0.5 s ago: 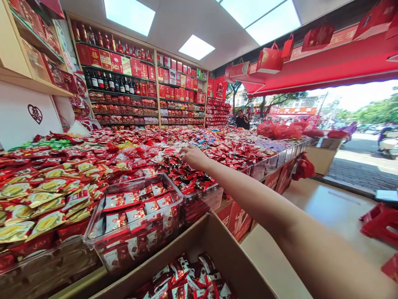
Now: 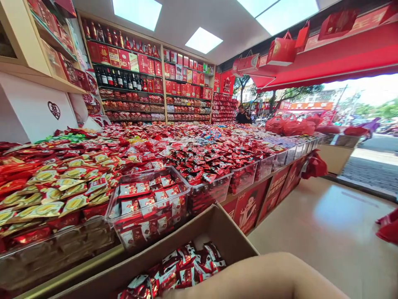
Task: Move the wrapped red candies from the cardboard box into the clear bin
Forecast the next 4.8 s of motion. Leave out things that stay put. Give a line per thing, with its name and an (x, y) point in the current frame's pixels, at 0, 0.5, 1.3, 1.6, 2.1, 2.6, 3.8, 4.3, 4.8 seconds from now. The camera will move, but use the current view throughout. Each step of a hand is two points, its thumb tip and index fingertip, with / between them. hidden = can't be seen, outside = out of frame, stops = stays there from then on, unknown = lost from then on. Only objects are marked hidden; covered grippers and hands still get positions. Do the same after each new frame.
red and white wrapped candy: hidden hidden (138, 295) (143, 293) (139, 296) (144, 297) (157, 182) hidden hidden

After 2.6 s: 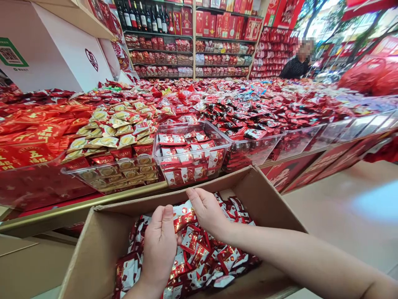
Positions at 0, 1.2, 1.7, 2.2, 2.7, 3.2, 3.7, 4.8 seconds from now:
red and white wrapped candy: (184, 216) (193, 125) hidden hidden hidden hidden hidden hidden
red and white wrapped candy: hidden hidden hidden hidden hidden (191, 237) (187, 228) (182, 214)
left hand: (174, 208)/(176, 223) (168, 215)/(177, 225) unknown
right hand: (189, 190)/(196, 205) (203, 118)/(199, 120) (206, 130)/(202, 133) (201, 129)/(199, 131) (212, 249)/(208, 240) (209, 243)/(205, 241) (194, 229)/(197, 229) (188, 209)/(194, 205)

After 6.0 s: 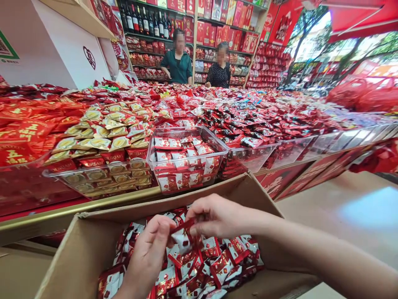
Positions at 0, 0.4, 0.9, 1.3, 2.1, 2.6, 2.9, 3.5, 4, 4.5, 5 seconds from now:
red and white wrapped candy: (183, 238) (195, 141) (194, 151) (194, 153) hidden hidden hidden hidden hidden hidden hidden
red and white wrapped candy: hidden hidden hidden hidden hidden (184, 226) (188, 230) (187, 237) (183, 235) (178, 233) (183, 223)
left hand: (170, 221)/(175, 228) (173, 222)/(177, 225) (179, 225)/(180, 233) (181, 225)/(182, 237) (175, 254)/(179, 246) (182, 220)/(182, 222) (185, 225)/(181, 221) (186, 243)/(186, 240) (158, 242)/(157, 241) (177, 243)/(174, 241) (177, 218)/(188, 227)
right hand: (194, 230)/(188, 226) (205, 134)/(203, 131) (202, 155)/(200, 156) (201, 155)/(205, 156) (206, 233)/(204, 223) (190, 214)/(187, 214) (187, 211)/(191, 222) (193, 224)/(195, 223) (198, 231)/(204, 229) (185, 230)/(189, 233) (188, 215)/(193, 223)

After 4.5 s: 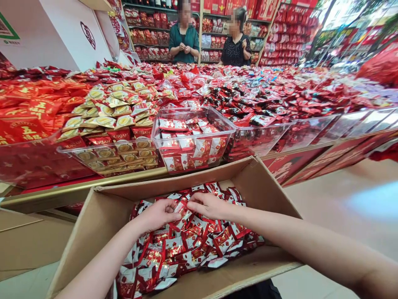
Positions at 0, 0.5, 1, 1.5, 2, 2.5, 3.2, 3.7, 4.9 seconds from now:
red and white wrapped candy: (183, 208) (187, 199) (179, 198) (179, 195) (182, 199) (180, 203) (189, 196) (188, 197) (174, 118)
left hand: (182, 217)/(179, 215) (181, 194)/(191, 203) (186, 196)/(181, 185) (185, 197)/(177, 180) (184, 202)/(178, 178) (191, 209)/(183, 185) (193, 202)/(195, 197) (183, 198)/(196, 201) (183, 199)/(195, 210)
right hand: (189, 206)/(193, 209) (192, 191)/(196, 200) (187, 194)/(192, 201) (188, 193)/(192, 197) (188, 202)/(193, 199) (185, 190)/(188, 193) (190, 181)/(196, 188) (190, 182)/(195, 189) (175, 107)/(174, 109)

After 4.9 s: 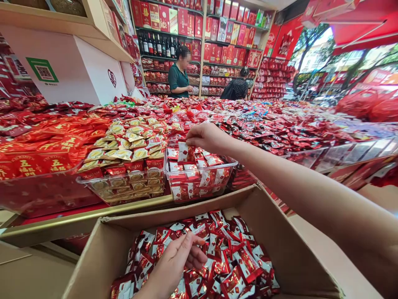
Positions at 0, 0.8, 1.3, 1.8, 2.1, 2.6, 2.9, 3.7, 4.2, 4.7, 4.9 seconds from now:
red and white wrapped candy: hidden hidden hidden hidden (189, 239) (203, 245) (204, 239) (201, 234) (199, 235) (204, 235) (202, 233)

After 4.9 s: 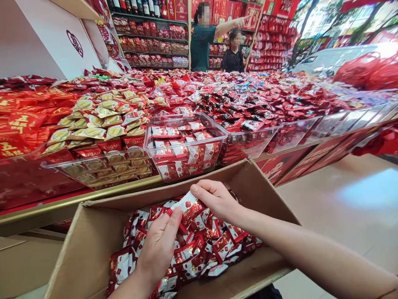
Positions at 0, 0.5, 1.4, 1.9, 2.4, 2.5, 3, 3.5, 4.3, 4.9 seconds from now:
red and white wrapped candy: (188, 209) (185, 204) (174, 214) (170, 217) (170, 221) (166, 218) (179, 126) (181, 139) hidden hidden
left hand: (184, 212)/(183, 233) (180, 211)/(190, 222) (184, 210)/(187, 206) (175, 206)/(180, 200) (167, 202)/(176, 196) (161, 200)/(174, 196) (159, 201)/(176, 211) (163, 203)/(178, 213) unknown
right hand: (193, 189)/(201, 202) (194, 187)/(201, 196) (182, 233)/(191, 225) (183, 224)/(190, 221) (184, 232)/(182, 231) (184, 230)/(183, 230) (185, 131)/(188, 130) (188, 145)/(188, 144) (199, 252)/(198, 238) (186, 222)/(186, 221)

